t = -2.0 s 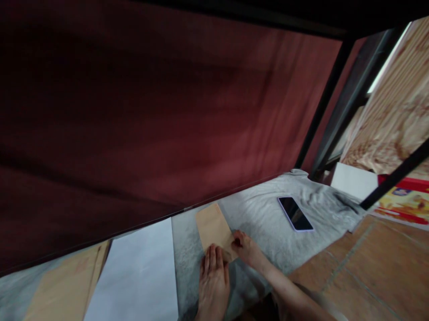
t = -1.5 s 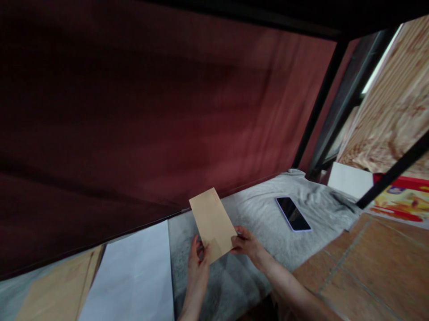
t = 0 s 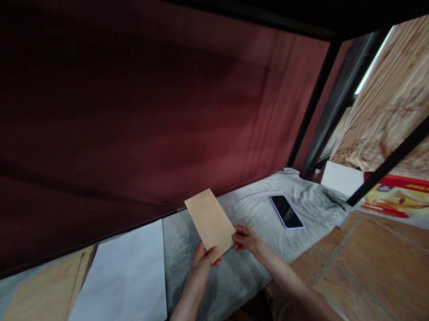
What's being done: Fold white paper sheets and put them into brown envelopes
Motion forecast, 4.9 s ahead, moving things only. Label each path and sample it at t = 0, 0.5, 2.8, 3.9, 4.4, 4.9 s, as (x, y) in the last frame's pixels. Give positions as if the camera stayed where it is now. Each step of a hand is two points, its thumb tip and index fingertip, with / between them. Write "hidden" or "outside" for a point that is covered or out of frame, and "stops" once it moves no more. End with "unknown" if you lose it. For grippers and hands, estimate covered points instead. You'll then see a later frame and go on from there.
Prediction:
brown envelope: (211, 223) (235, 211) hidden (243, 216) stops
left hand: (221, 245)/(217, 242) (219, 243)/(217, 240) (227, 250)/(226, 248) (226, 251)/(226, 248) (221, 251)/(225, 247) (201, 259)/(206, 248)
right hand: (230, 236)/(231, 236) (253, 223)/(251, 222) unknown

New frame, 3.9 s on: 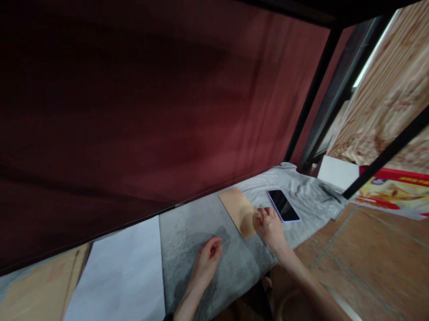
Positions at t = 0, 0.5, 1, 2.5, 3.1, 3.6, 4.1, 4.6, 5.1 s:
white paper sheet: (119, 274) (119, 274) (119, 274) (89, 312) (141, 292) (179, 263) (203, 250) (204, 248) (199, 249)
left hand: (222, 246)/(223, 242) (218, 246)/(222, 241) (198, 254)/(203, 243) (148, 270)/(151, 258) (181, 264)/(187, 261) (154, 255)/(149, 247) (171, 258)/(173, 239) (172, 258)/(176, 240) (191, 248)/(191, 231)
right hand: (257, 218)/(256, 212) (233, 228)/(233, 214) (234, 228)/(232, 215) (173, 269)/(166, 262) (177, 258)/(176, 259) (201, 240)/(200, 237) unknown

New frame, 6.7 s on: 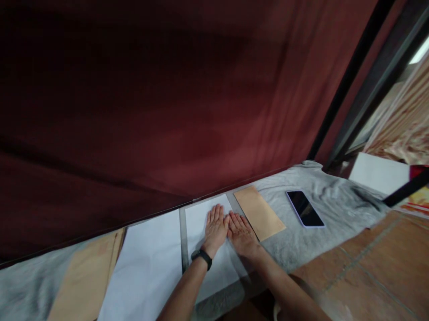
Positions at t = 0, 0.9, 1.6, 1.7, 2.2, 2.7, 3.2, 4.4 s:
left hand: (225, 219)/(223, 207) (213, 242)/(211, 227) (216, 247)/(218, 229) (216, 246)/(217, 230) (218, 242)/(214, 227) (216, 243)/(215, 227) (217, 257)/(216, 238) (215, 271)/(211, 249)
right hand: (228, 230)/(226, 217) (224, 225)/(222, 214) (211, 229)/(208, 222) (211, 227)/(208, 220) (217, 209)/(218, 200) (225, 243)/(223, 229) (226, 255)/(223, 239) (225, 255)/(223, 237)

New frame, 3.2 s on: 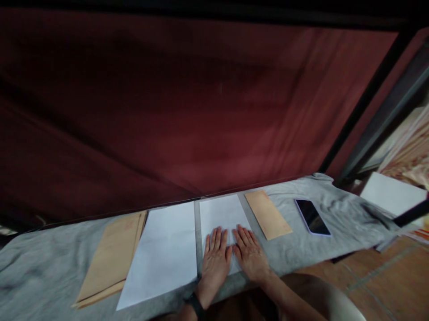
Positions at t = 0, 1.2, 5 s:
left hand: (227, 248)/(227, 231) (224, 258)/(222, 239) (231, 224)/(227, 214)
right hand: (235, 246)/(234, 232) (235, 246)/(233, 231) (257, 222)/(252, 209)

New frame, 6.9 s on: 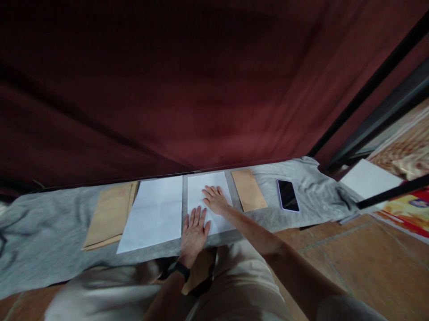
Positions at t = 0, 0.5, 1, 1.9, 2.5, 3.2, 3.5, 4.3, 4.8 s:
left hand: (208, 224)/(206, 210) (208, 224)/(206, 210) (212, 211)/(208, 201) (206, 199)/(200, 191) (206, 222)/(204, 209) (210, 233)/(209, 219) (213, 233)/(211, 219) stops
right hand: (204, 200)/(203, 192) (207, 186)/(206, 178) (216, 211)/(214, 201) (216, 193)/(217, 183) (212, 222)/(210, 210) (216, 230)/(212, 219) (208, 216)/(204, 208) (204, 184)/(201, 176) (218, 201)/(221, 190)

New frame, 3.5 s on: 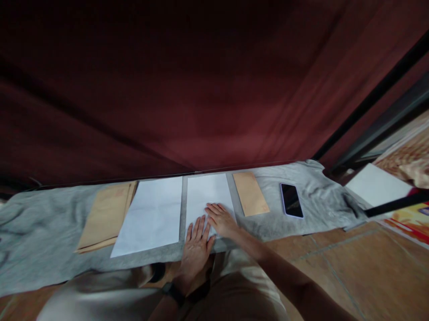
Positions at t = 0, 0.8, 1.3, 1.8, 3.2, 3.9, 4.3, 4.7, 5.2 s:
white paper sheet: (210, 204) (210, 204) (210, 204) (210, 204) (211, 217) (211, 216) (211, 208) (210, 203) (210, 202)
left hand: (212, 238)/(210, 223) (211, 238)/(212, 223) (212, 237)/(212, 222) (203, 241)/(211, 227) (190, 251)/(202, 243) (191, 233)/(194, 231) (192, 220)/(188, 230) (191, 214)/(189, 222) (190, 210)/(190, 214)
right hand: (208, 219)/(204, 211) (204, 186)/(201, 177) (219, 203)/(222, 192) (227, 234)/(222, 220) (237, 243)/(228, 236) (236, 225)/(231, 224) (233, 211)/(234, 217) (231, 202)/(233, 211) (231, 201)/(232, 204)

